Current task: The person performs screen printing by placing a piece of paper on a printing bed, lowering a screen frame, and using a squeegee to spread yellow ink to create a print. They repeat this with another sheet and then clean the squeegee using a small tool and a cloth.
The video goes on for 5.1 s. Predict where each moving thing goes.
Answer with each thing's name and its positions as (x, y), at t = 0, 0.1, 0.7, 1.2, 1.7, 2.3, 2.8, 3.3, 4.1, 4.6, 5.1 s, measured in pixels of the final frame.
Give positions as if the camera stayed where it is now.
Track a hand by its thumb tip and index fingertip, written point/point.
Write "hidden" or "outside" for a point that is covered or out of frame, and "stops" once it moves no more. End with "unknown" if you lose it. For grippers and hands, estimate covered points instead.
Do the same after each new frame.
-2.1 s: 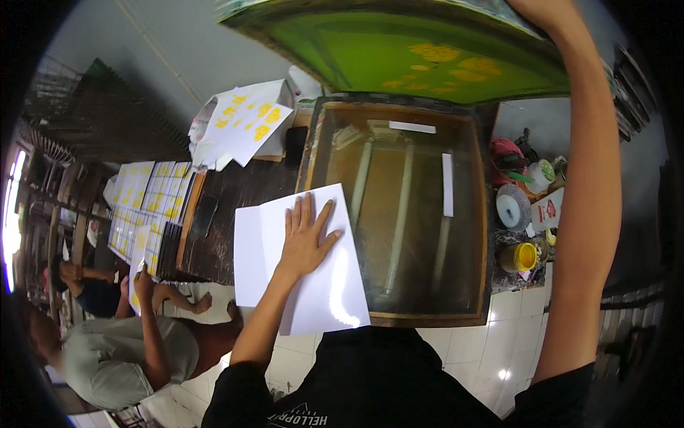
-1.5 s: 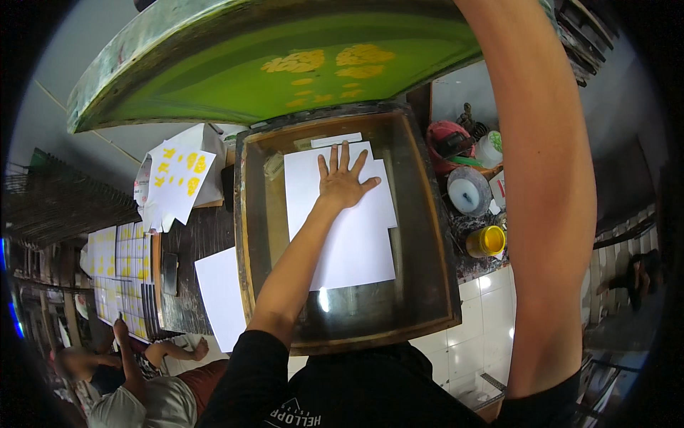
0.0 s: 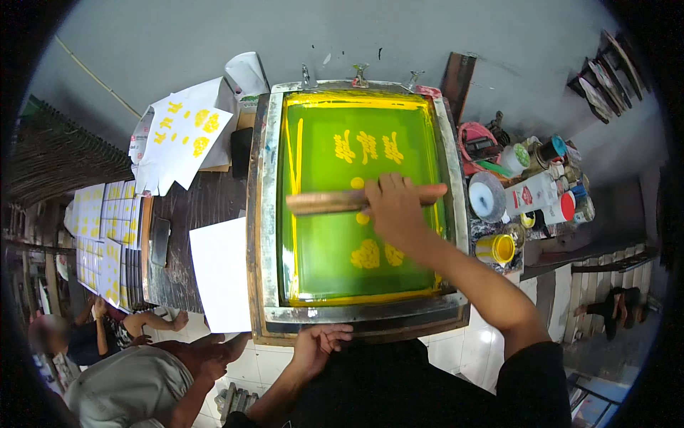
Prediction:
green mesh screen frame: (363, 201) (363, 201) (363, 201) (363, 201) (377, 202) (376, 42) (387, 34) (395, 29) (369, 23) (368, 23) (376, 197)
wooden squeegee: (363, 199) (361, 185) (359, 84) (365, 161) (384, 273) hidden hidden hidden hidden hidden (415, 188)
white paper sheet: hidden hidden hidden hidden hidden (314, 223) (183, 293) (169, 302) hidden hidden hidden
white paper sheet: (222, 275) (222, 275) (222, 275) (222, 275) (222, 275) (222, 275) (222, 275) (218, 261) (342, 209) (357, 192) hidden
left hand: (325, 322)/(343, 321) (326, 324)/(342, 325) (329, 325)/(342, 328) (326, 316)/(341, 317) (313, 323)/(337, 310) (268, 256)/(246, 240) (173, 300)/(148, 287) (226, 308)/(225, 294) (386, 181)/(377, 149) (409, 151)/(394, 123) (314, 309)/(340, 305)
right hand: (367, 221)/(370, 207) (365, 196)/(369, 180) (361, 89)/(366, 74) (368, 168)/(374, 152) (402, 277)/(413, 262) outside unknown

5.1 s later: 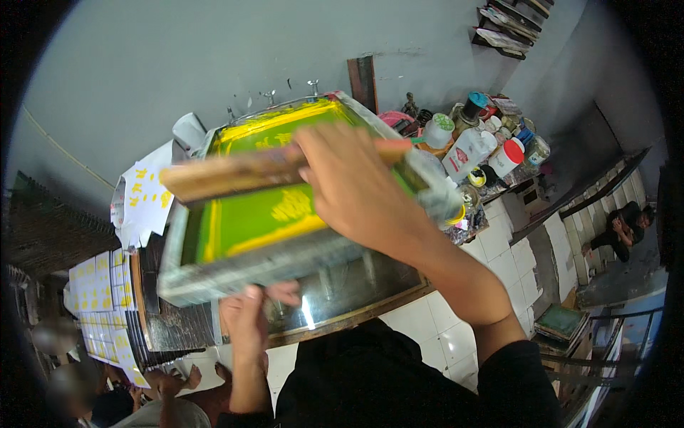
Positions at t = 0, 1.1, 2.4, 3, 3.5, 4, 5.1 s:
green mesh screen frame: (294, 198) (300, 206) (261, 144) (243, 67) (281, 55) (297, 67) hidden
wooden squeegee: (283, 168) (290, 160) (237, 59) outside outside hidden hidden
white paper sheet: hidden hidden (289, 216) (261, 262) (201, 323) (201, 323) hidden
left hand: (251, 288)/(279, 288) (305, 329)/(322, 325) (222, 263)/(234, 192) (228, 305)/(231, 307) (163, 375)/(162, 371) (346, 345)/(348, 343) (347, 245)/(350, 244)
right hand: (310, 172)/(302, 150) (296, 168)/(292, 152) (285, 55)/(290, 16) outside outside (329, 26)/(324, 18) (284, 119)/(284, 110)

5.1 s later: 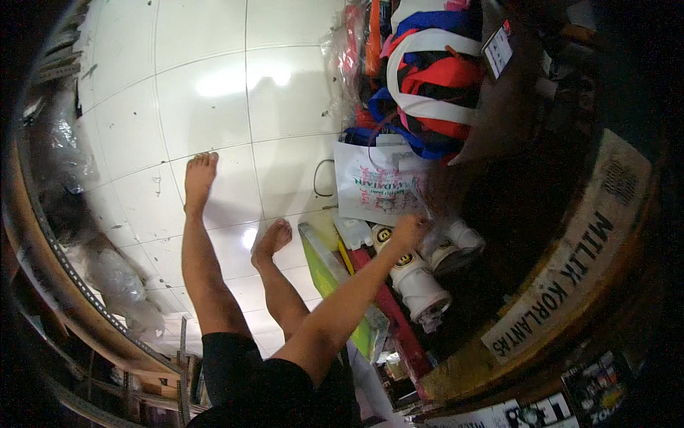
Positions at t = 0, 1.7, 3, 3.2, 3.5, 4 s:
test print sheet with pink and black lettering: (422, 198) hidden (608, 335) (607, 328) (605, 328) hidden

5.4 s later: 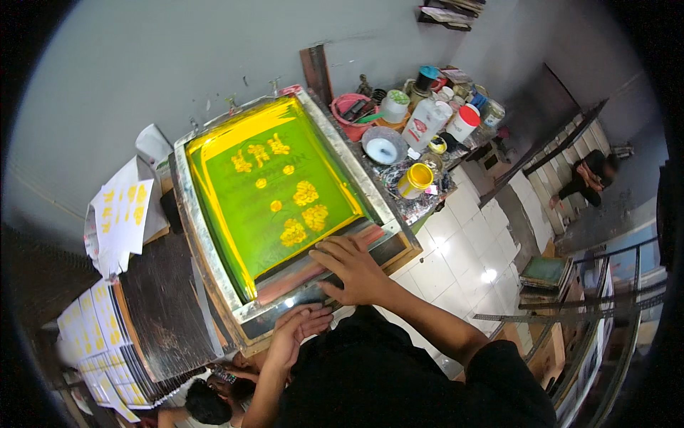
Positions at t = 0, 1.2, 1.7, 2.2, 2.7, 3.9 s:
wooden squeegee: (318, 265) (326, 253) stops
yellow ink jar: (415, 181) (415, 181) (422, 186) (406, 156) (314, 181) (243, 218)
small pink and white scraper card: hidden (432, 170) (436, 172) (444, 153) (375, 170) (315, 186)
left hand: (306, 310)/(321, 305) (433, 213)/(421, 213) (439, 213)/(405, 198) (433, 172)/(402, 153) (333, 203)/(279, 173) (250, 239)/(223, 206)
right hand: (328, 277)/(320, 249) (433, 173)/(430, 174) (436, 176)/(431, 173) (445, 159)/(437, 154) (380, 179)/(374, 174) (320, 196)/(311, 194)

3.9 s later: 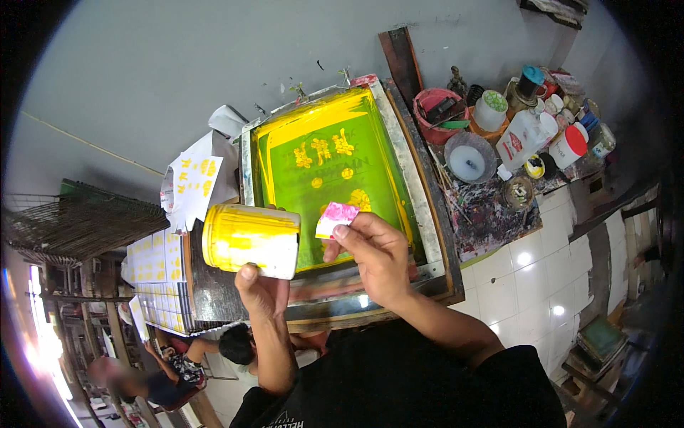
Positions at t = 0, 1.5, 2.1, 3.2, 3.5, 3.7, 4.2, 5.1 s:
yellow ink jar: (252, 242) (255, 240) (281, 256) (306, 258) (319, 255) (325, 242) (326, 243) (317, 249)
small pink and white scraper card: (336, 220) (325, 226) (334, 220) (333, 237) (350, 223) (342, 228) (332, 268) (322, 226)
left hand: (248, 268)/(249, 218) (268, 271)/(249, 203) (313, 279)/(267, 219) (336, 266)/(293, 227) (339, 274)/(311, 230) (342, 265)/(315, 223) (349, 262)/(314, 222) (330, 278)/(314, 224)
right hand: (338, 233)/(330, 227) (330, 235)/(324, 230) (345, 228)/(341, 222) (343, 241)/(339, 241) (358, 226)/(356, 225) (355, 231)/(352, 226) (355, 271)/(337, 265) (355, 217)/(326, 216)

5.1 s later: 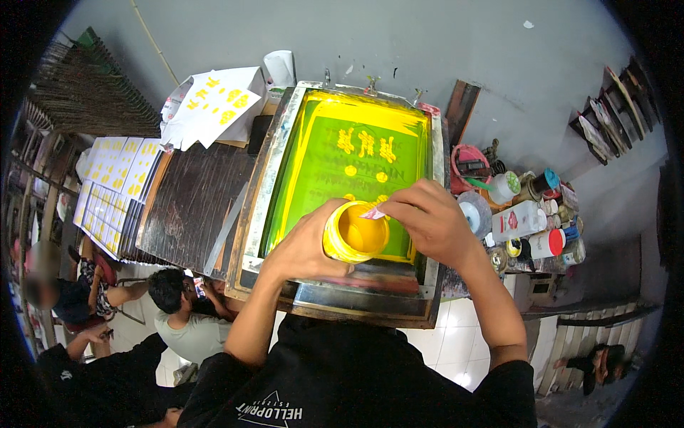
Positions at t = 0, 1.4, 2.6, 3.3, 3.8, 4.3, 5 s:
yellow ink jar: (356, 232) (354, 223) (352, 228) (357, 223) (356, 223) (352, 208) (371, 220)
small pink and white scraper card: (374, 213) (366, 236) (373, 232) (369, 235) (372, 238) (459, 214) (487, 257)
left hand: (349, 265)/(353, 207) (350, 247)/(343, 200) (347, 254)/(343, 205) (352, 249)/(340, 201) (358, 250)/(336, 202) (361, 238)/(331, 186) (390, 248)/(352, 198)
right hand: (406, 219)/(388, 206) (387, 248)/(379, 235) (403, 237)/(383, 224) (387, 244)/(382, 234) (388, 246)/(382, 236) (467, 223)/(463, 217) (492, 264)/(491, 258)

